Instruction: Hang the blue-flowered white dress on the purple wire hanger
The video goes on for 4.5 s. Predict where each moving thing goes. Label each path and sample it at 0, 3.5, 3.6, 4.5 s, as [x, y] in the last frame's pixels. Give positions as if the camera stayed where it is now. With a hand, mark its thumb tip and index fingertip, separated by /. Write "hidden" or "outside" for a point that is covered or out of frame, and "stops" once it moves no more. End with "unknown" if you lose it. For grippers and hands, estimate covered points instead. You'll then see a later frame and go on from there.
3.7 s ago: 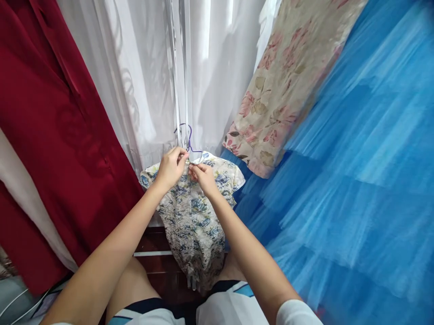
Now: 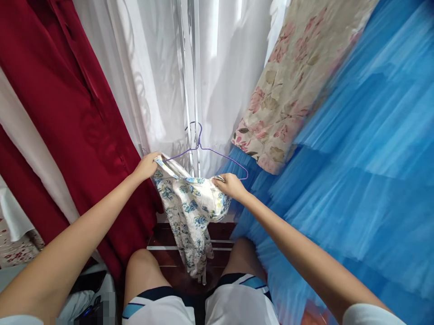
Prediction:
blue-flowered white dress: [190, 209] [185, 223] [188, 220] [189, 211]
purple wire hanger: [202, 161] hidden [188, 157] [188, 157]
right hand: [213, 180]/[220, 188] [204, 221]/[204, 222] [198, 221]/[200, 224] [191, 163]/[194, 168]

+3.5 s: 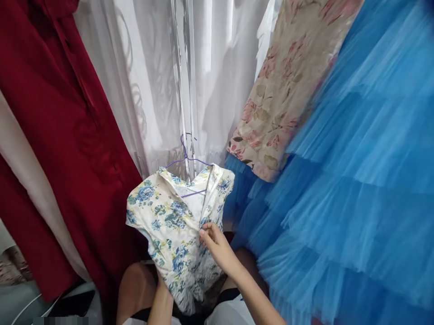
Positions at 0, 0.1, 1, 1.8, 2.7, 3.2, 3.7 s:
blue-flowered white dress: [182, 235] [184, 231] [185, 221] [181, 210] [208, 257] [204, 231] [184, 217]
right hand: [201, 231]/[201, 232] [194, 232]/[197, 235] [187, 172]/[190, 176] [190, 197]/[193, 202] [209, 221]/[211, 228] [212, 172]/[213, 174] [209, 171]/[207, 172]

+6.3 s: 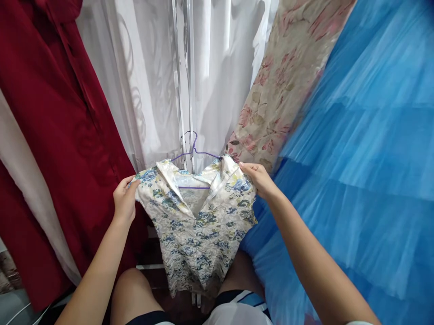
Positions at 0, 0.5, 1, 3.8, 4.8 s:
blue-flowered white dress: [197, 230] [190, 234] [185, 231] [213, 242] [195, 239]
left hand: [140, 182]/[137, 177] [145, 195]/[142, 190] [142, 199]/[133, 192] [216, 222]/[217, 230] [154, 218]/[151, 223]
right hand: [240, 165]/[237, 175] [219, 215]/[217, 215] [192, 221]/[194, 229] [204, 235]/[202, 228] [214, 194]/[213, 193]

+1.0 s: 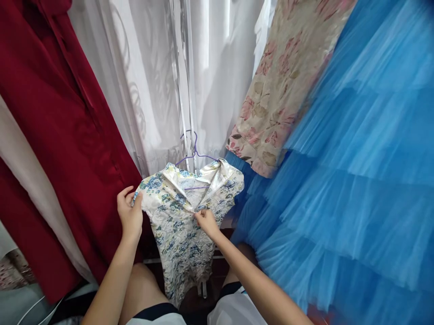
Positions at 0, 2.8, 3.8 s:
blue-flowered white dress: [189, 226] [217, 236] [199, 233]
left hand: [145, 195]/[135, 188] [220, 216]/[220, 224] [157, 213]/[155, 218]
right hand: [195, 215]/[198, 223] [208, 229]/[206, 222] [217, 188]/[216, 187]

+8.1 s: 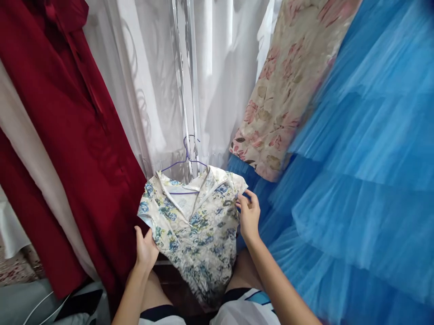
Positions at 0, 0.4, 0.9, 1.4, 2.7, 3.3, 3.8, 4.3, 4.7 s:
blue-flowered white dress: [197, 230] [186, 225] [180, 229] [189, 223] [189, 217] [210, 237] [214, 269] [215, 230] [189, 234]
left hand: [159, 222]/[167, 219] [172, 234]/[172, 231] [165, 238]/[164, 233] [194, 242]/[193, 238] [163, 162]/[165, 162] [184, 207]/[185, 208] [213, 248]/[217, 240] [184, 219]/[182, 226] [148, 213]/[148, 217]
right hand: [240, 196]/[242, 189] [189, 228]/[189, 236] [182, 228]/[185, 233] [192, 237]/[194, 246] [190, 189]/[192, 195] [216, 224]/[217, 224] [214, 205]/[213, 211] [233, 170]/[235, 169] [208, 175]/[206, 173]

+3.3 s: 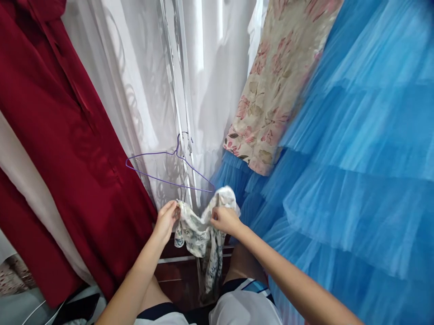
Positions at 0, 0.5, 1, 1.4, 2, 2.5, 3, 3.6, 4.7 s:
blue-flowered white dress: [207, 233] [211, 264] [212, 226] [186, 231] [185, 209] [190, 210] [193, 218] [197, 228] [186, 232]
purple wire hanger: [174, 168] [174, 168] [174, 168] [174, 168] [174, 168] [174, 158] [189, 161] [202, 163] [190, 170]
left hand: [180, 205]/[180, 206] [210, 244]/[214, 235] [180, 217]/[178, 224] [143, 213]/[143, 218] [144, 167]/[145, 158] [146, 171]/[147, 168] unknown
right hand: [212, 219]/[213, 220] [209, 202]/[209, 208] [227, 166]/[229, 165] [202, 172]/[200, 170] [210, 169]/[207, 167] [220, 155]/[222, 160] [183, 210]/[179, 195] [245, 172]/[241, 177] [192, 224]/[196, 234]

